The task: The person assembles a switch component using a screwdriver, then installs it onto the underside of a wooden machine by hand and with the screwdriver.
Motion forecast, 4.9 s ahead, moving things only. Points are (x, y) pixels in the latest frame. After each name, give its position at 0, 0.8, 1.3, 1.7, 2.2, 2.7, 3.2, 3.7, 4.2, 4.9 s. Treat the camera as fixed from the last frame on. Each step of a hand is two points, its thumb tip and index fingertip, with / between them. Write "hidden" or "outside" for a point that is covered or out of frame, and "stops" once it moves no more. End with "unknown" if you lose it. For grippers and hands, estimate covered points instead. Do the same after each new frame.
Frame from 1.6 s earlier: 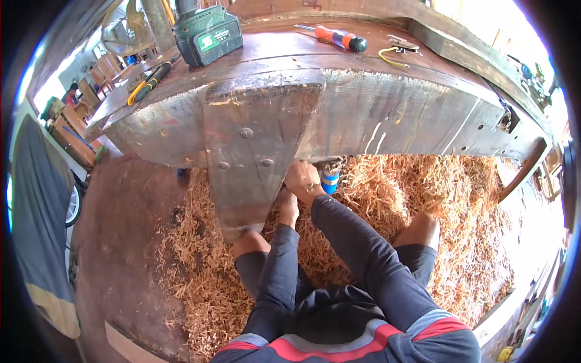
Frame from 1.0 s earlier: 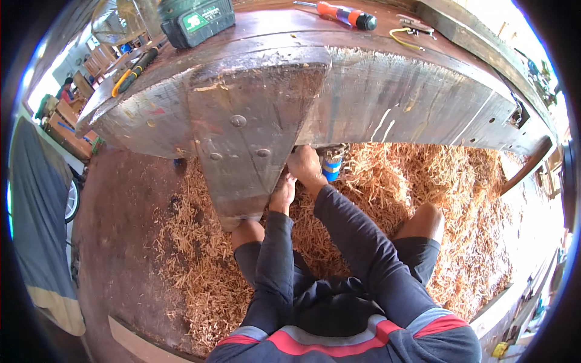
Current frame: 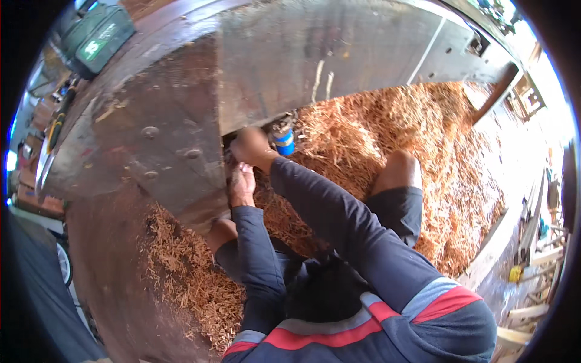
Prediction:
left hand: (239, 157)/(236, 155) (242, 150)/(240, 151) (235, 158)/(236, 151) (231, 148)/(240, 143) (232, 159)/(235, 149) (229, 158)/(233, 149) (231, 155)/(235, 146) stops
right hand: (236, 145)/(240, 146) (243, 141)/(242, 149) (227, 146)/(232, 147) (248, 159)/(254, 164) (238, 151)/(242, 151) (238, 152)/(241, 152) (239, 149)/(243, 148) (239, 151)/(242, 148) stops

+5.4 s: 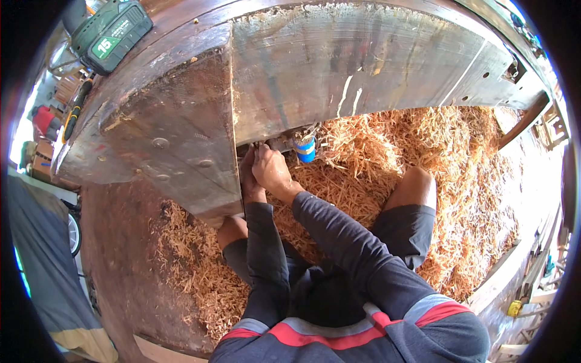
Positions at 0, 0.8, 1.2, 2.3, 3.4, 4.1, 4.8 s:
small metal screw: hidden hidden (246, 151) (245, 153) (304, 171) (286, 193) (309, 195)
left hand: (248, 152)/(257, 145) (241, 151)/(247, 149) (238, 157)/(254, 154) (233, 158)/(246, 157) (292, 195)/(300, 172) (284, 202)/(282, 191) (312, 196)/(308, 198)
right hand: (257, 155)/(259, 152) (248, 158)/(252, 155) (269, 196)/(268, 192) (302, 240)/(302, 235) (310, 182)/(310, 178) (304, 201)/(296, 195) (318, 200)/(311, 188)

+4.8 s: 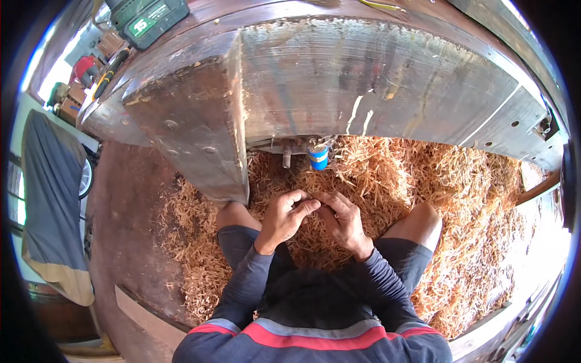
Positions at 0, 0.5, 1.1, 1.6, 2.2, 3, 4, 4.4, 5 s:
small metal screw: (314, 201) (293, 170) (272, 141) (271, 143) (272, 136) hidden (273, 141) stops
left hand: (316, 203)/(313, 204) (296, 142)/(287, 149) (279, 143)/(277, 152) (273, 148)/(270, 148) (272, 136)/(277, 142) (293, 181)/(292, 183) (277, 142)/(273, 143) stops
right hand: (321, 208)/(317, 195) (326, 202)/(327, 192) (332, 198)/(330, 187) (328, 196)/(326, 186) (322, 199)/(322, 191) (316, 197)/(319, 189) (304, 217)/(301, 210) (301, 221)/(296, 211) (298, 223)/(294, 213)

